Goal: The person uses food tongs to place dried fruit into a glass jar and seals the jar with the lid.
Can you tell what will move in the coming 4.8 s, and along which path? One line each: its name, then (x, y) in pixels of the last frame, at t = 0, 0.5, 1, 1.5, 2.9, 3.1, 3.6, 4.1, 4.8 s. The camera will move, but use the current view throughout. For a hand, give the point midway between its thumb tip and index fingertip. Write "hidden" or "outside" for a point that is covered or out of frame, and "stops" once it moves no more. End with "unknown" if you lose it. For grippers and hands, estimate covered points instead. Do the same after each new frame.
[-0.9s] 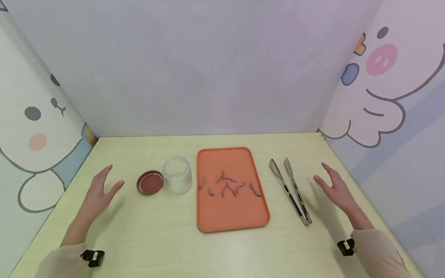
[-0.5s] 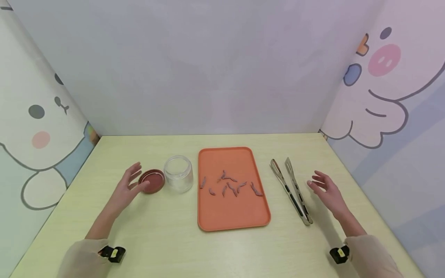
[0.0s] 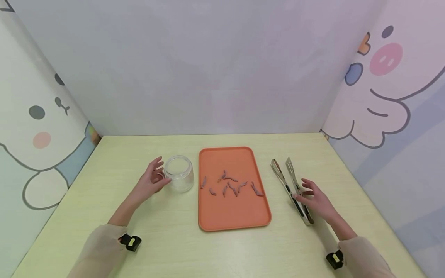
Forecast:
metal food tongs: (293, 192) (293, 191) (291, 179) (294, 175) (276, 191) (275, 191) (274, 192) (275, 190) (273, 177)
dried fruit strip: (256, 191) (256, 191) (256, 191) (256, 191) (256, 191) (256, 191) (256, 191) (257, 192) (255, 176)
right hand: (301, 189) (295, 191) (304, 188) (305, 185) (288, 199) (287, 199) (285, 200) (287, 199) (285, 186)

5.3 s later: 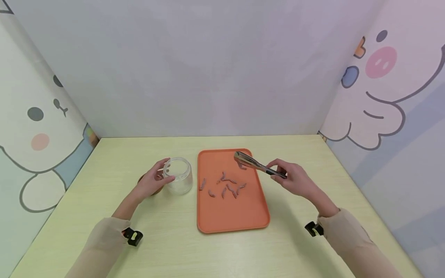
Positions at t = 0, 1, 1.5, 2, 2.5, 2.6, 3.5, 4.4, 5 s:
metal food tongs: (259, 166) (224, 157) (209, 157) (197, 161) (203, 160) (207, 159) (244, 163) (253, 182) (251, 183)
dried fruit strip: (241, 166) (207, 160) (193, 160) (182, 165) (182, 185) stops
right hand: (271, 175) (235, 163) (220, 162) (210, 168) (214, 168) (219, 166) (254, 171) (264, 189) (262, 190)

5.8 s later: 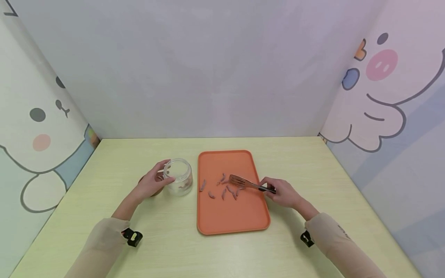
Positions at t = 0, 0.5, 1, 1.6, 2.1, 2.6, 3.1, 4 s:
metal food tongs: (252, 185) (253, 175) (246, 162) (226, 158) (209, 164) (201, 168) (206, 166) (247, 165)
dried fruit strip: (227, 181) (227, 169) (219, 156) (196, 154) (182, 163) (175, 168) hidden hidden
right hand: (263, 192) (263, 183) (256, 171) (238, 166) (222, 171) (213, 175) (217, 173) (256, 175)

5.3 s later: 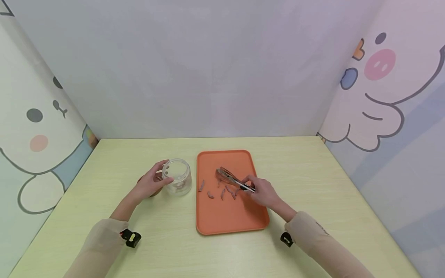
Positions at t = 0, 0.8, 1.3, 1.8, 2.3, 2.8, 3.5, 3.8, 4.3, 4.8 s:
metal food tongs: (235, 181) (232, 182) (238, 179) (246, 169) (246, 159) (236, 152) (218, 162) (209, 166) (197, 166) (196, 166)
dried fruit strip: (220, 180) (216, 181) (220, 177) (229, 166) (229, 156) (217, 148) (197, 159) (188, 165) (178, 166) hidden
right hand: (244, 189) (243, 191) (248, 188) (255, 178) (256, 168) (247, 162) (229, 171) (220, 175) (208, 175) (206, 175)

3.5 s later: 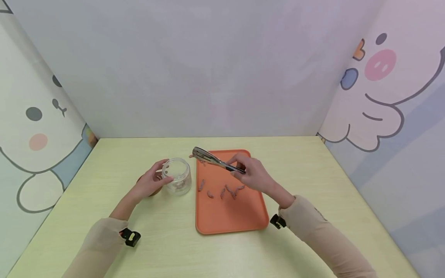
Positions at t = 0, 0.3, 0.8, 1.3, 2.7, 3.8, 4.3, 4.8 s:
metal food tongs: (218, 161) (209, 166) (197, 166) (196, 165) (242, 178) (244, 190) (244, 191) (244, 186)
dried fruit strip: (197, 159) (188, 164) (178, 166) hidden hidden hidden hidden hidden
right hand: (229, 171) (220, 175) (208, 175) (206, 174) (252, 187) (255, 198) (257, 199) (255, 194)

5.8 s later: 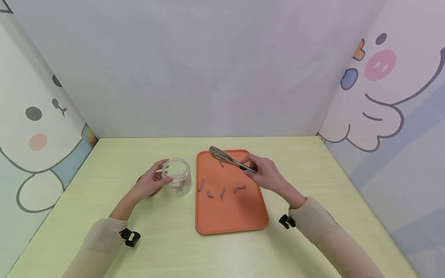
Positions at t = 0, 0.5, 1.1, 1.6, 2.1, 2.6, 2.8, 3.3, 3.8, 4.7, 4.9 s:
metal food tongs: (233, 161) (217, 156) (200, 158) (193, 161) (200, 161) (219, 163) (227, 164) (242, 169) (256, 178) (266, 190) (265, 191)
dried fruit strip: (221, 163) (205, 159) (189, 162) (183, 166) hidden hidden hidden hidden hidden hidden hidden
right hand: (243, 170) (228, 164) (211, 165) (204, 169) (211, 170) (229, 171) (237, 172) (252, 177) (267, 185) (278, 197) (277, 198)

